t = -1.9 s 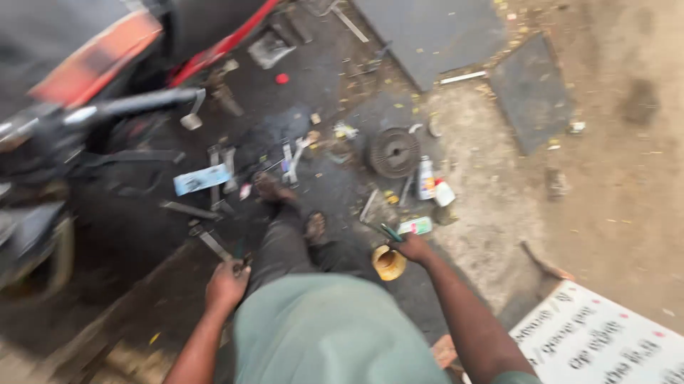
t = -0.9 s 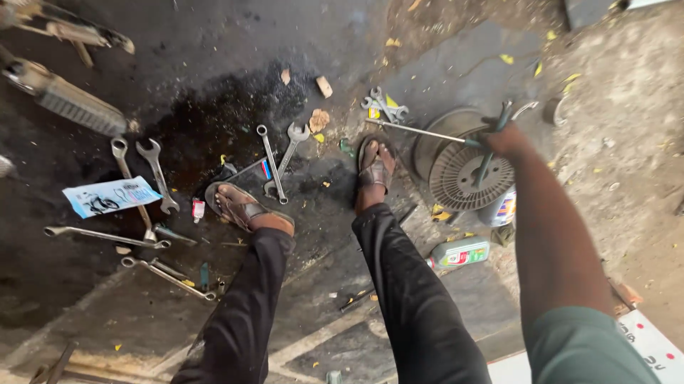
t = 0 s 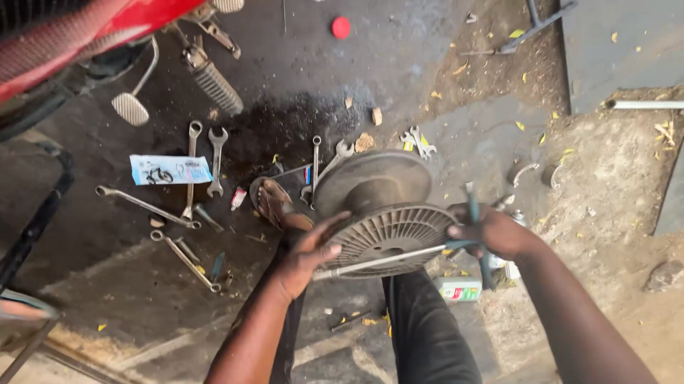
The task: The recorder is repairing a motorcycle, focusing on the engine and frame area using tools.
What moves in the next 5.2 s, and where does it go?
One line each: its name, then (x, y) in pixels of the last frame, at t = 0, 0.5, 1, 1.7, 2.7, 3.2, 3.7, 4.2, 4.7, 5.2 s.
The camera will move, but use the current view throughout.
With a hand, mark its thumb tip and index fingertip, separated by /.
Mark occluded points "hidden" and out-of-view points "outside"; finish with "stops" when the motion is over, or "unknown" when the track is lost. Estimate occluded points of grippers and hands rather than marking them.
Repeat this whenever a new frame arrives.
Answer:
T-handle socket wrench with teal grip: (422, 253) (448, 207) (371, 135) (332, 135) (320, 100) (308, 106) (302, 104) (327, 118) (322, 103) (311, 102)
grey plastic cable spool: (382, 213) (349, 221) (325, 257) hidden hidden hidden hidden hidden hidden hidden
left hand: (342, 247)/(341, 213) (356, 253)/(352, 239) (352, 227)/(352, 220) (375, 92)/(377, 91) (319, 100)/(300, 55) (343, 137)/(320, 104) (325, 158)/(302, 109) (342, 136)/(343, 134) (333, 111)/(337, 114) (322, 106)/(330, 106)
right hand: (452, 222)/(452, 212) (466, 211)/(466, 203) (401, 160)/(394, 150) (360, 169)/(360, 156) (331, 150)/(338, 133) (314, 155)/(316, 133) (335, 159)/(331, 138) (364, 172)/(397, 136) (354, 162)/(368, 147) (318, 187)/(312, 164)

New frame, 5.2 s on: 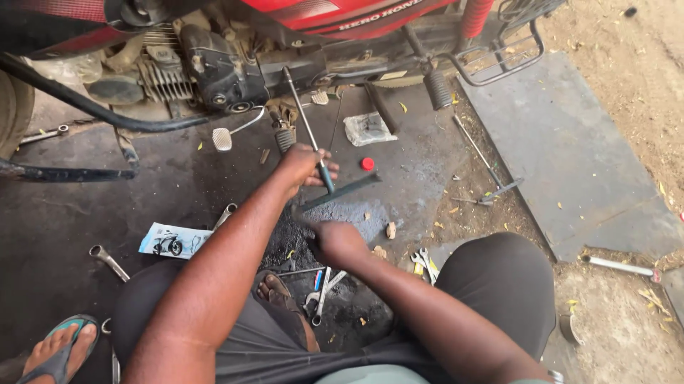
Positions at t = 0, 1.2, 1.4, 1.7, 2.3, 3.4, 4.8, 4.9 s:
left hand: (322, 147)/(328, 154) (322, 145)/(327, 152) (321, 146)/(325, 153) (325, 145)/(325, 152) (317, 141)/(322, 150) (318, 145)/(322, 149) (308, 146)/(314, 147) (307, 148)/(314, 149)
right hand: (314, 233)/(309, 207) (337, 186)/(338, 189) (316, 211)/(300, 195) (311, 229)/(306, 200) (336, 207)/(333, 203) (335, 186)/(328, 194) (328, 210)/(333, 204) (340, 202)/(339, 194)

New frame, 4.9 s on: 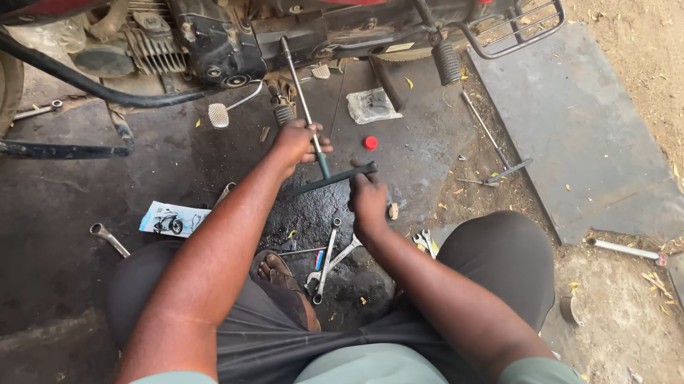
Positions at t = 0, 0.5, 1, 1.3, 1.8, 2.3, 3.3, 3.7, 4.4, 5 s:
T-handle socket wrench with teal grip: (310, 123) (308, 121) (307, 125) (303, 126) (301, 139) (303, 138) (306, 140) (312, 134) stops
left hand: (312, 128)/(319, 128) (308, 121)/(317, 124) (309, 122)/(314, 120) (307, 126)/(310, 127) (303, 137)/(307, 141) (305, 140)/(306, 133) (310, 143)/(311, 139) (313, 138)/(314, 134) (313, 154)/(309, 142) (322, 145)/(314, 152)
right hand: (346, 185)/(345, 176) (326, 202)/(331, 185) (309, 228)/(313, 216) (305, 234)/(306, 215) (308, 188)/(303, 186) (313, 177)/(311, 177) (311, 170)/(308, 174) (313, 164)/(310, 168) (319, 163)/(313, 166) (323, 160)/(315, 164)

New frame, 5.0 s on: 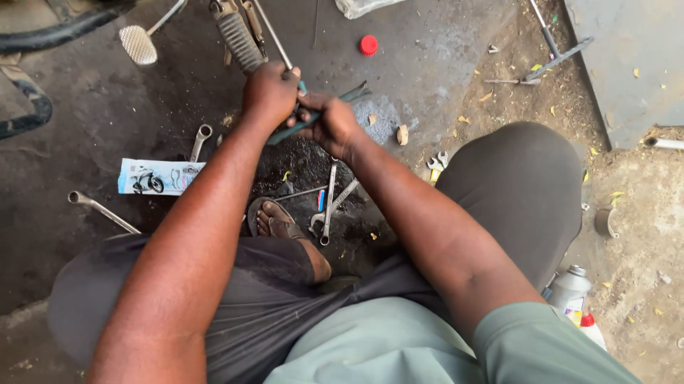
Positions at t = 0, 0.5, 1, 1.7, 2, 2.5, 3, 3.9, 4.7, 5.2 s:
T-handle socket wrench with teal grip: (286, 62) (290, 63) (279, 65) (294, 72) (290, 76) (307, 104) (315, 91) stops
left hand: (299, 74)/(292, 85) (302, 92)/(294, 86) (368, 124)/(353, 104) (315, 107)/(308, 96) (311, 73)/(304, 50) (314, 76)/(306, 10) (322, 80)/(305, 59) (322, 77)/(290, 62) (316, 69)/(288, 57) (315, 67)/(288, 55)
right hand: (304, 96)/(295, 103) (310, 96)/(301, 102) (328, 109)/(311, 104) (342, 134)/(346, 122) (332, 127)/(314, 137) (328, 152)/(327, 142) (350, 147)/(324, 118) (327, 145)/(332, 127) (351, 137)/(356, 134) (347, 130)/(329, 150)

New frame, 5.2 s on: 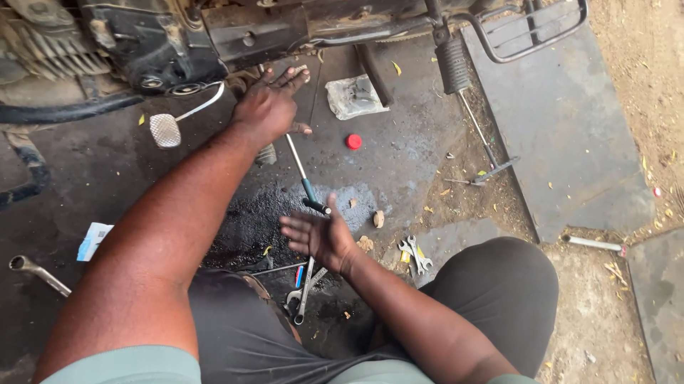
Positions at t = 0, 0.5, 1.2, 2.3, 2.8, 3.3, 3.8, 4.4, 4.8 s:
left hand: (303, 139)/(278, 123) (302, 135)/(278, 120) (311, 141)/(279, 123) (318, 135)/(281, 124) (317, 130)/(283, 112) (314, 126)/(285, 98) (313, 124)/(283, 98) (310, 124)/(282, 95) (312, 123)/(287, 86)
right hand: (324, 200)/(302, 213) (325, 199)/(301, 210) (321, 204)/(298, 180) (296, 199)/(286, 196) (296, 194)/(280, 187) (291, 193)/(283, 191) (292, 195)/(287, 188) (287, 202)/(290, 196) (285, 193)/(283, 191)

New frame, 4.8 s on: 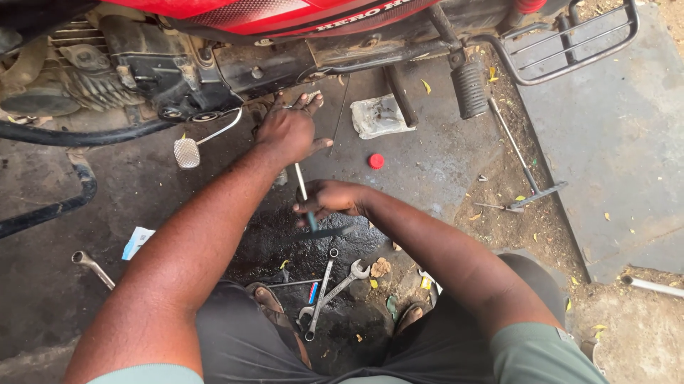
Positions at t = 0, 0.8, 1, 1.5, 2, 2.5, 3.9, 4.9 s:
T-handle socket wrench with teal grip: (300, 178) (302, 178) (307, 185) (301, 197) (319, 178) (312, 187) (360, 212) (360, 212)
black engine sprocket cover: (266, 67) (266, 67) (266, 67) (266, 67) (266, 67) (266, 67) (294, 102) (296, 110)
left hand: (330, 146)/(311, 111) (329, 145)/(307, 119) (330, 143)/(314, 105) (311, 103)/(291, 86) (309, 132)/(302, 133) (303, 134)/(299, 139) (264, 123)/(258, 84) (279, 116)/(278, 86)
right hand: (298, 209)/(297, 207) (299, 211)/(304, 210) (308, 223)/(312, 222) (313, 230)/(306, 225) (320, 216)/(318, 210) (321, 229)/(300, 205) (340, 119)/(346, 90) (327, 117)/(342, 102)

